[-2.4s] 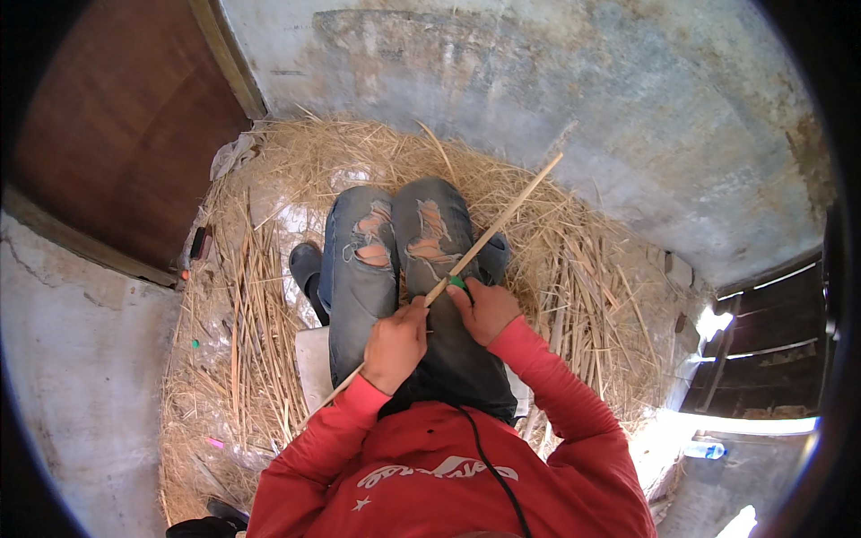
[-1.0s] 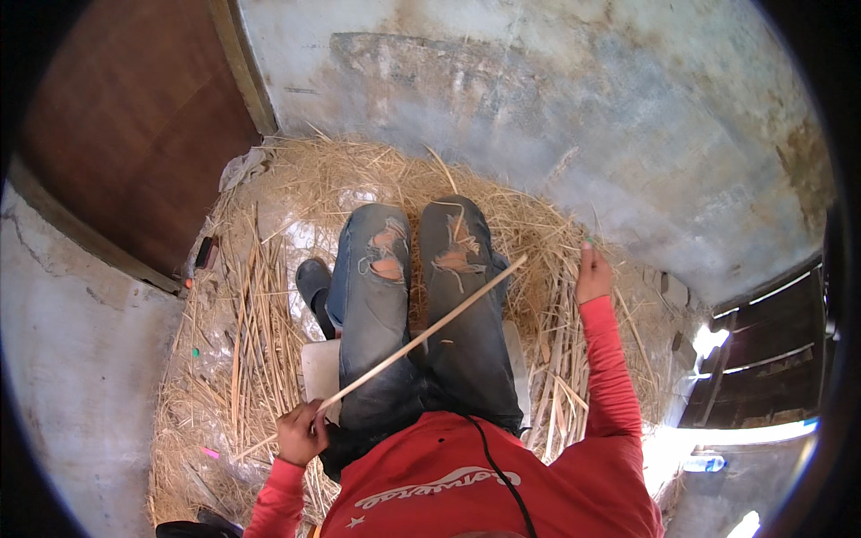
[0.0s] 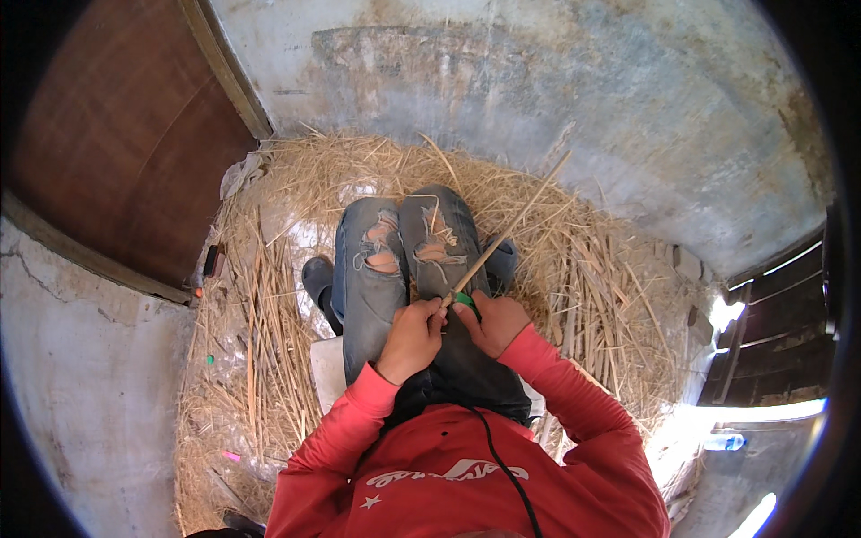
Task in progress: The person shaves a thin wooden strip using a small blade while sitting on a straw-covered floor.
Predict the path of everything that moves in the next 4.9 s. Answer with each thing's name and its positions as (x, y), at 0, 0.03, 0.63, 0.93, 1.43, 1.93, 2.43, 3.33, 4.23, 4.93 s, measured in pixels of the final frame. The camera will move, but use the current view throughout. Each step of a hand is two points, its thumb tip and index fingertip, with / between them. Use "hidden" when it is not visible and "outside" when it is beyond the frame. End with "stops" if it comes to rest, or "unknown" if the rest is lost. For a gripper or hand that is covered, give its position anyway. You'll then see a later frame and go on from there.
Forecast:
thin wooden strip: (455, 291) (454, 291) (441, 305) (407, 349) (261, 232) (378, 75) (374, 99) (384, 141) (344, 160) (369, 201)
green utility knife: (463, 299) (462, 299) (457, 306) (499, 250) (463, 172) (396, 55) (392, 116) (524, 92) (361, 161) (441, 103)
left hand: (442, 312)/(443, 309) (441, 312)/(442, 309) (413, 347)/(415, 330) (371, 398)/(376, 383) (275, 324)/(283, 303) (348, 152)/(365, 133) (364, 138)/(370, 122) (356, 188)/(378, 177) (343, 174)/(346, 160) (355, 235)/(361, 209)
right hand: (460, 308)/(479, 309) (459, 308)/(479, 309) (451, 312)/(473, 311) (503, 259)/(515, 261) (575, 89)/(573, 115) (367, 65)/(371, 72) (384, 119)/(397, 127) (518, 67)/(513, 86) (356, 166)/(374, 169) (475, 81)/(480, 93)

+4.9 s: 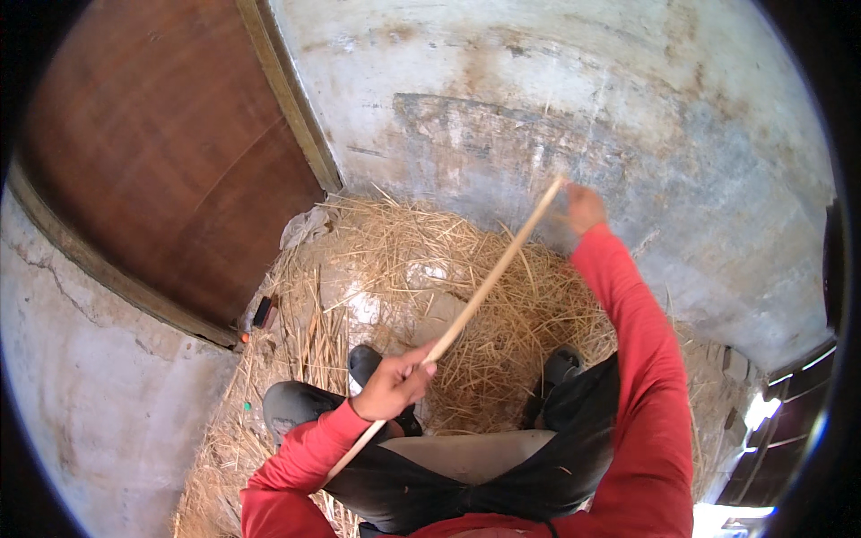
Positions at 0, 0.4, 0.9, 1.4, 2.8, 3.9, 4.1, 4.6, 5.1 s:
thin wooden strip: (449, 335) (409, 286) (420, 287) (423, 338) (413, 307) (422, 334) (434, 374) (383, 302) (457, 265)
green utility knife: (536, 220) (574, 191) (437, 291) (508, 205) (439, 259) (476, 242) (494, 238) (538, 227) (479, 278)
left hand: (430, 372)/(440, 341) (405, 327)/(406, 298) (421, 312)/(421, 284) (423, 361)/(432, 330) (417, 328)/(432, 313) (412, 360)/(426, 344) (395, 424)/(413, 410) (382, 333)/(395, 321) (465, 286)/(471, 292)
right hand: (569, 187)/(571, 197) (572, 199)/(572, 212) (436, 301)/(451, 300) (513, 208)/(514, 216) (462, 261)/(468, 256) (474, 252)/(483, 258) (561, 207)/(565, 218) (530, 235)/(542, 233) (479, 291)/(494, 276)

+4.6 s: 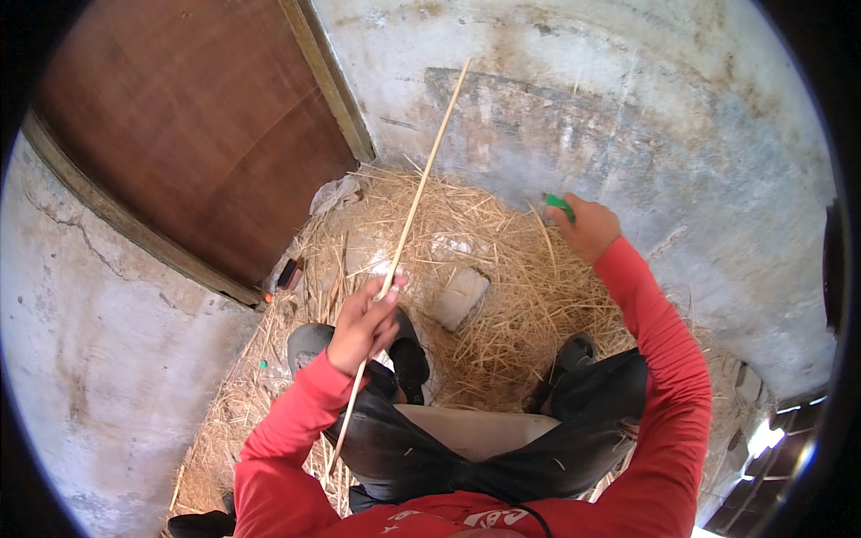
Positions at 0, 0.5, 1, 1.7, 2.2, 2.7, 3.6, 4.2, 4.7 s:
thin wooden strip: (396, 262) (472, 233) (409, 235) (450, 234) (447, 254) (485, 276) (371, 212) (438, 284) (465, 290)
green utility knife: (560, 204) (493, 248) (510, 248) (493, 251) (462, 264) (622, 176) (466, 290) (508, 238) (515, 228)
left hand: (391, 292)/(406, 283) (478, 254)/(485, 261) (431, 245)/(433, 240) (447, 259)/(457, 236) (450, 285)/(459, 263) (450, 334)/(468, 308) (385, 230)/(397, 214) (476, 339)/(486, 312) (433, 344)/(454, 329)
right hand: (550, 211)/(564, 211) (491, 261)/(509, 247) (509, 262)/(520, 248) (486, 261)/(498, 263) (468, 261)/(472, 261) (611, 175)/(603, 191) (450, 310)/(459, 307) (490, 219)/(481, 239) (499, 209)/(492, 233)

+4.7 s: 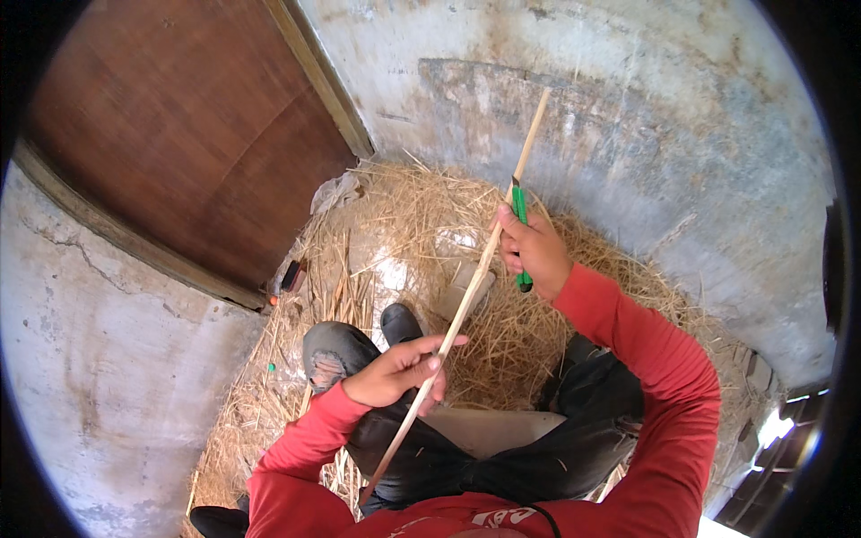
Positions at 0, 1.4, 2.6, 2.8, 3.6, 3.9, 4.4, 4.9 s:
thin wooden strip: (470, 293) (435, 291) (443, 295) (433, 292) (438, 293) (445, 285) (466, 276) (449, 283)
green utility knife: (521, 226) (460, 262) (478, 241) (471, 239) (475, 237) (491, 228) (523, 207) (552, 183)
left hand: (437, 352)/(458, 334) (433, 312)/(443, 296) (439, 311)/(450, 292) (426, 306)/(445, 292) (435, 312)/(451, 296) (427, 321)/(448, 305) (446, 316)/(463, 297) (435, 311)/(456, 297)
right hand: (503, 207)/(496, 232) (457, 276)/(476, 275) (473, 254)/(497, 240) (465, 247)/(489, 245) (479, 229)/(499, 230) (563, 164)/(554, 185) (495, 221)/(510, 226) (525, 192)/(533, 217)

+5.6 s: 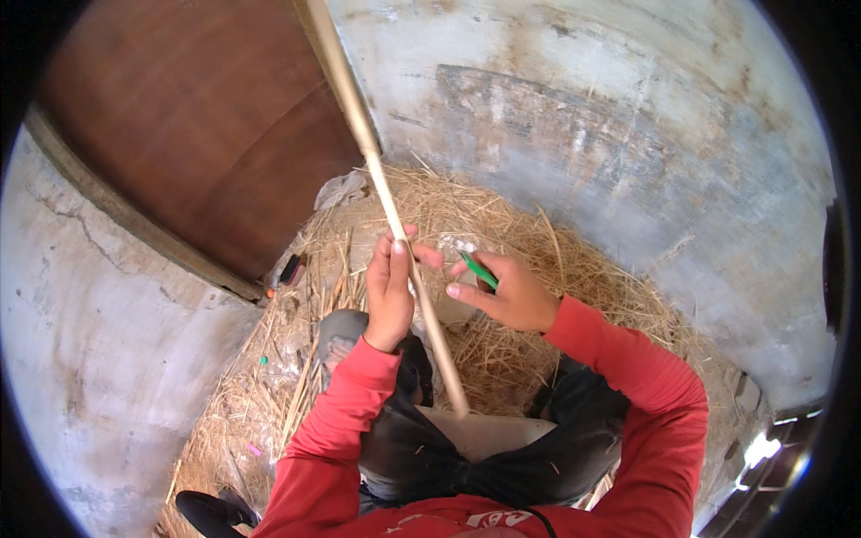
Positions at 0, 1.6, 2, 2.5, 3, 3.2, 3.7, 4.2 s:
thin wooden strip: (394, 222) (470, 263) (449, 284) (437, 314) (447, 384) (406, 332) (477, 263) (471, 279)
green utility knife: (480, 272) (481, 281) (465, 289) (494, 232) (607, 199) (640, 189) (507, 271) (487, 295)
left hand: (402, 243)/(419, 229) (455, 280)/(476, 276) (439, 289)/(458, 286) (428, 322)/(448, 322) (395, 416)/(416, 417) (382, 388)/(403, 383) (469, 295)/(480, 294) (469, 305)/(475, 292)
right hand: (456, 291)/(466, 279) (477, 291)/(483, 289) (460, 299)/(476, 294) (488, 237)/(502, 242) (630, 184)/(635, 200) (636, 188)/(640, 202) (501, 280)/(503, 279) (481, 306)/(493, 308)

